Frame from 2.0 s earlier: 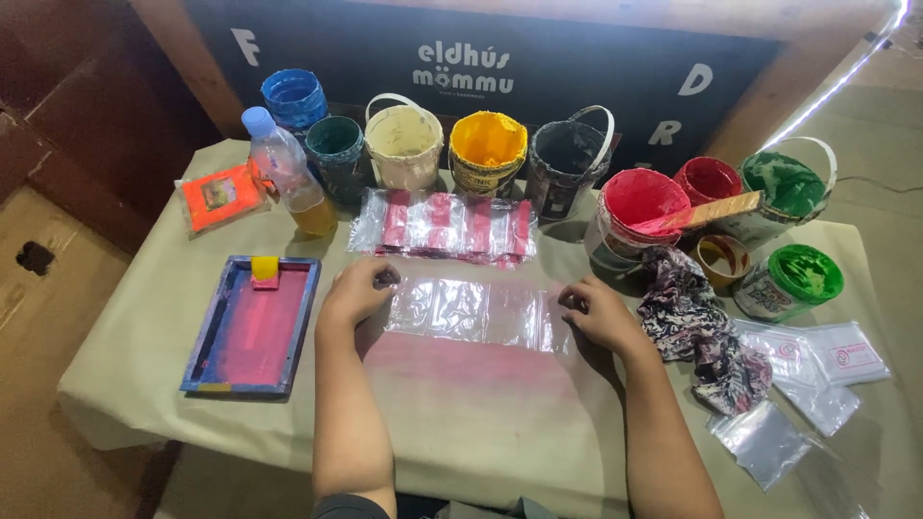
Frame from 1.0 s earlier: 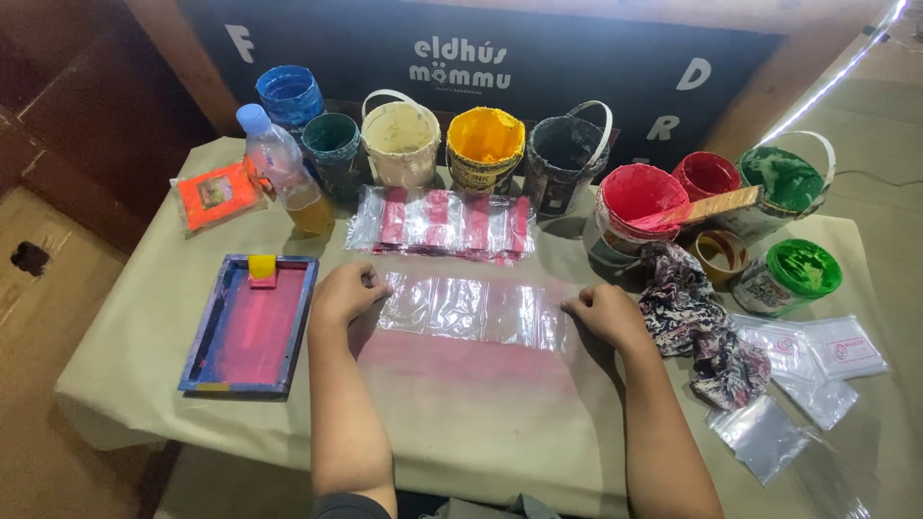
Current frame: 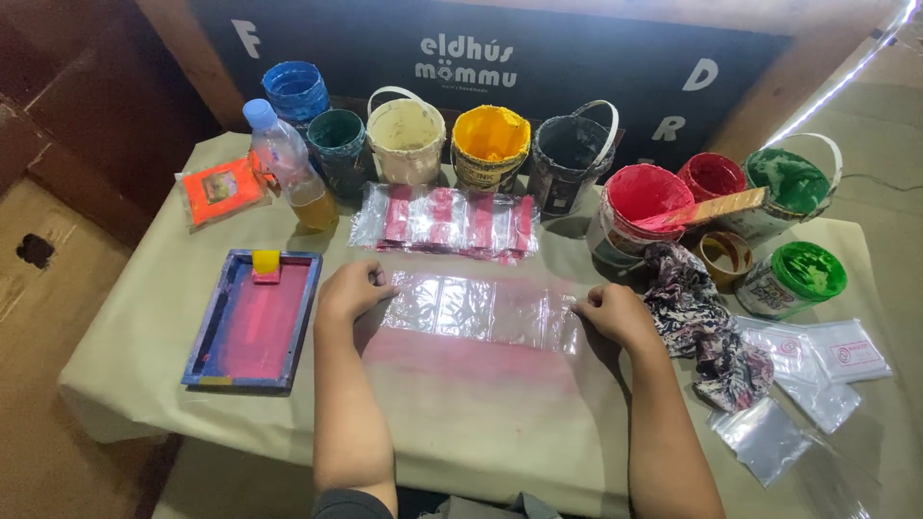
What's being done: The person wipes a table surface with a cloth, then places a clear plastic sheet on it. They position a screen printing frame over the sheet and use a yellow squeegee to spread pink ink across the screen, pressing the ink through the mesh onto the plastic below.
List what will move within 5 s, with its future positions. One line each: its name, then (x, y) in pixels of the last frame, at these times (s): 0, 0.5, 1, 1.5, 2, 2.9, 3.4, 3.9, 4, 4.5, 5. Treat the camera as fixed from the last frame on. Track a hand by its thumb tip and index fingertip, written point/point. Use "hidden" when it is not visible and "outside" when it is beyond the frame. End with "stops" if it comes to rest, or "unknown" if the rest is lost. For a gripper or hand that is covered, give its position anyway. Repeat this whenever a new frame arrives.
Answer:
clear plastic sheet: (482, 310) (480, 311) (450, 285) stops
blue screen printing frame: (254, 320) (254, 320) (254, 320) (254, 320) (268, 318) (493, 311) (556, 322) (565, 337) (561, 338) (571, 333) (565, 327)
left hand: (397, 296)/(383, 291) (396, 287)/(382, 289) (393, 264)/(380, 265) (283, 303)/(283, 295) (211, 299)/(203, 299) (445, 301)/(440, 283) (523, 296)/(516, 286) (518, 302)/(517, 283) (520, 299)/(515, 283) (520, 301)/(525, 278) (517, 302)/(522, 273)
right hand: (576, 310)/(591, 323) (578, 302)/(590, 317) (573, 284)/(582, 287) (506, 310)/(497, 298) (318, 337)/(316, 302) (552, 299)/(561, 265) (622, 291)/(620, 272) (624, 288)/(619, 273) (622, 291)/(617, 276) (619, 288)/(619, 268) (619, 287)/(620, 264)

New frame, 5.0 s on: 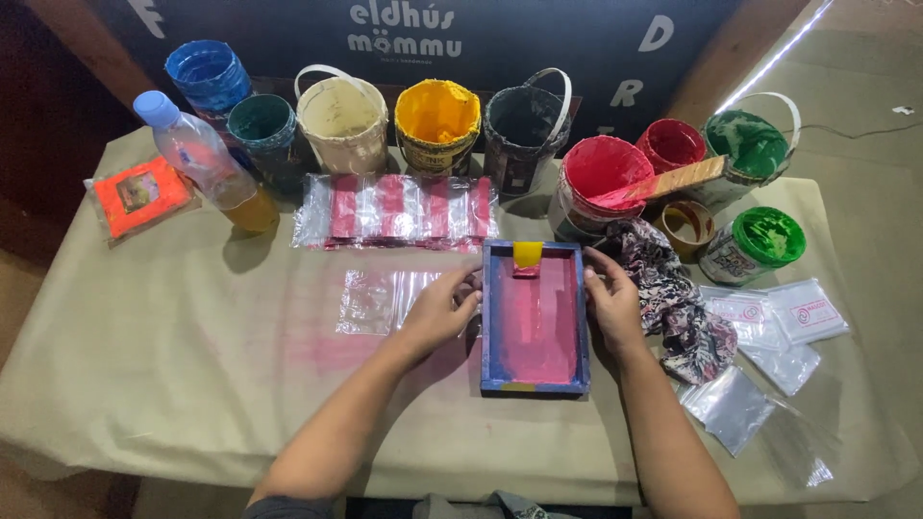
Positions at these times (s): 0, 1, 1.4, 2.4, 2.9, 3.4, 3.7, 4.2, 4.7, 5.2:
small yellow squeegee: (526, 258) (526, 258) (526, 258) (526, 258) (526, 258) (526, 258) (526, 258) (526, 258) (526, 258) (499, 275)
left hand: (481, 297)/(485, 266) (492, 307)/(496, 280) (479, 294)/(483, 273) (471, 286)/(472, 282) (478, 302)/(478, 282) (478, 304)/(476, 284) (479, 304)/(475, 281) (442, 271)/(441, 255) (478, 338)/(477, 274) (480, 339)/(480, 271)
right hand: (585, 271)/(586, 246) (605, 268)/(604, 247) (587, 274)/(587, 252) (572, 285)/(576, 254) (566, 291)/(573, 256) (565, 293)/(572, 261) (567, 294)/(573, 261) (581, 279)/(582, 254) (583, 279)/(574, 262) (535, 252)/(530, 243)

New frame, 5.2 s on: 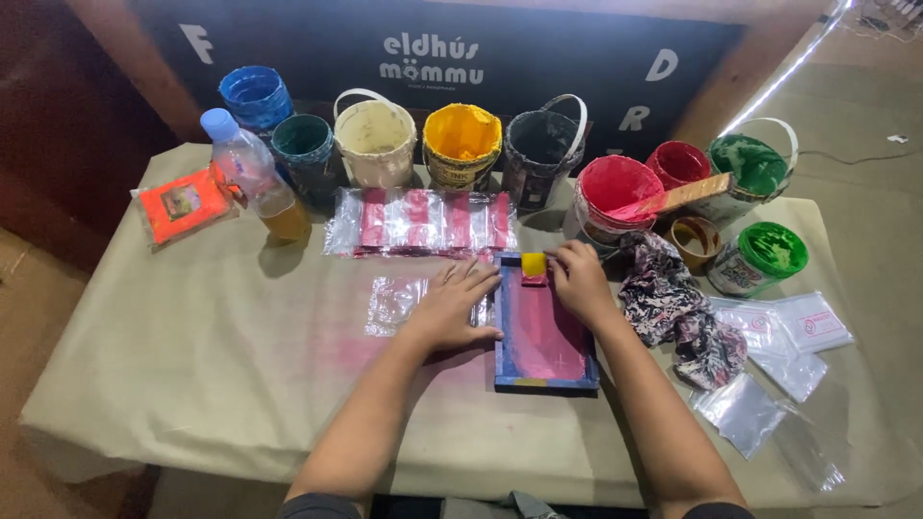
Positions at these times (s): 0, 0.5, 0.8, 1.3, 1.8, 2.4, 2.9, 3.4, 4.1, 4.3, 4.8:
small yellow squeegee: (534, 268) (536, 275) (545, 289) (542, 344) (546, 356) (557, 271) (547, 321) (549, 350) (532, 308) (534, 330) (539, 368)
right hand: (552, 261)/(547, 253) (550, 273)/(545, 269) (557, 293)/(553, 288) (558, 351)/(543, 339) (556, 366)/(545, 350) (565, 277)/(557, 271) (560, 330)/(542, 318) (565, 364)/(546, 353) (547, 312)/(529, 306) (547, 335)/(531, 327) (554, 377)/(537, 359)

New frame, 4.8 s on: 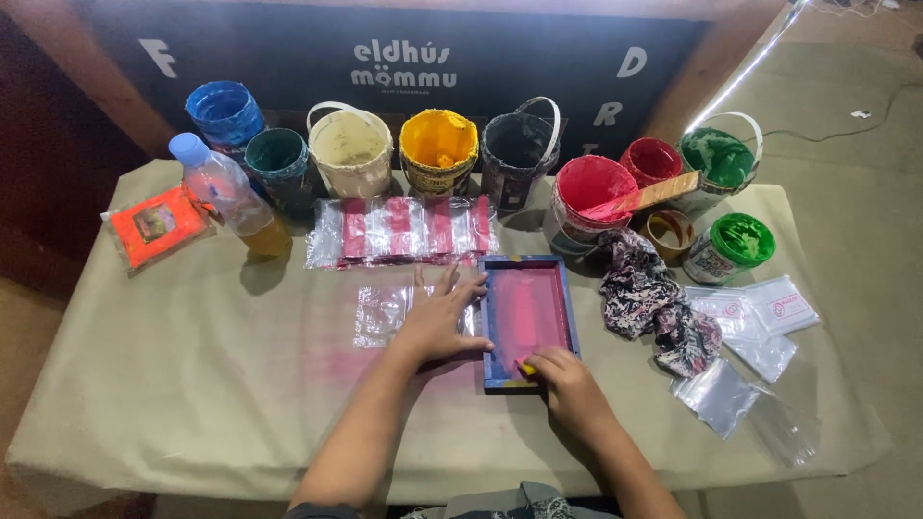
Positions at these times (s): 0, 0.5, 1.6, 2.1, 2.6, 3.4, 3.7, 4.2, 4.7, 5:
small yellow squeegee: (528, 369) (533, 274) (548, 301) (544, 297) (551, 362) (520, 298) (528, 350) (538, 287) (537, 338) (541, 360)
right hand: (543, 374)/(526, 358) (541, 276)/(529, 274) (564, 309)/(548, 299) (557, 298)/(544, 291) (569, 384)/(552, 356) (531, 302)/(520, 294) (545, 358)/(530, 346) (550, 294)/(540, 284) (551, 351)/(537, 331) (555, 366)/(535, 357)

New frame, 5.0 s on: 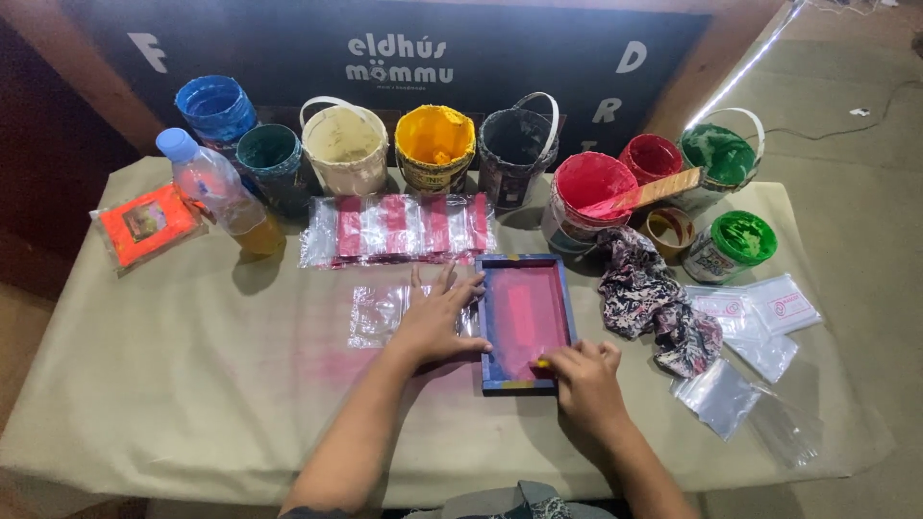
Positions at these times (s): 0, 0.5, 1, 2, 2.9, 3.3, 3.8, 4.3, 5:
small yellow squeegee: (542, 363) (515, 279) (521, 357) (530, 324) (540, 269) (548, 342) (553, 335) (542, 280) (529, 363)
left hand: (496, 349)/(484, 273) (497, 351)/(485, 288) (498, 355)/(484, 293) (499, 354)/(486, 283) (497, 354)/(483, 291) (497, 351)/(483, 289) (496, 352)/(484, 284) (499, 351)/(485, 289) (500, 349)/(487, 272)
right hand: (556, 369)/(536, 360) (527, 280)/(512, 278) (539, 361)/(521, 350) (546, 331)/(530, 320) (547, 269)/(540, 269) (563, 352)/(546, 339) (561, 342)/(553, 339) (552, 283)/(545, 281) (538, 378)/(530, 371)

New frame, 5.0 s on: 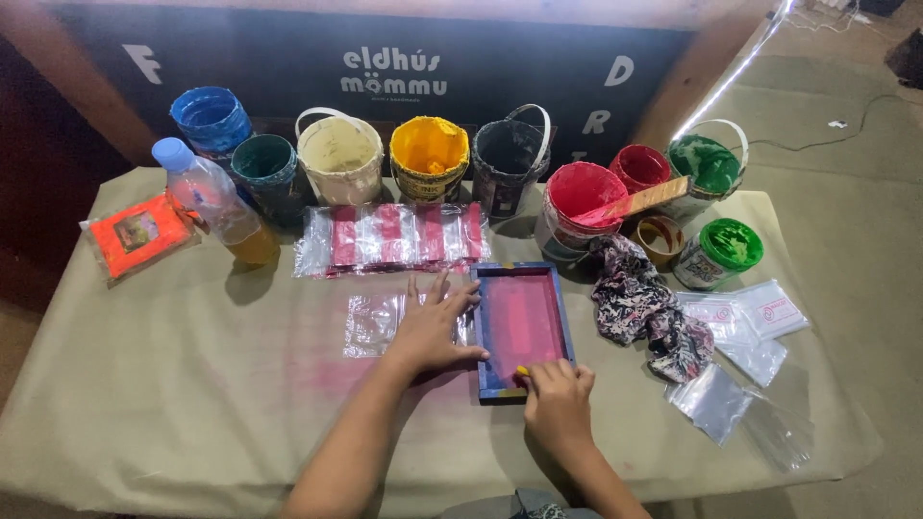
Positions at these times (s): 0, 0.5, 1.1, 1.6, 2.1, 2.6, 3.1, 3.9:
small yellow squeegee: (522, 372) (521, 291) (525, 373) (529, 288) (535, 370) (518, 281) (526, 364) (505, 315)
left hand: (493, 358)/(479, 281) (493, 358)/(478, 286) (496, 360)/(478, 285) (492, 358)/(478, 284) (493, 358)/(479, 282) (493, 360)/(478, 301) stops
right hand: (531, 386)/(523, 379) (531, 297)/(522, 286) (543, 378)/(532, 373) (537, 290)/(531, 287) (550, 381)/(533, 362) (526, 283)/(519, 279) (543, 376)/(527, 360) (519, 324)/(507, 311)

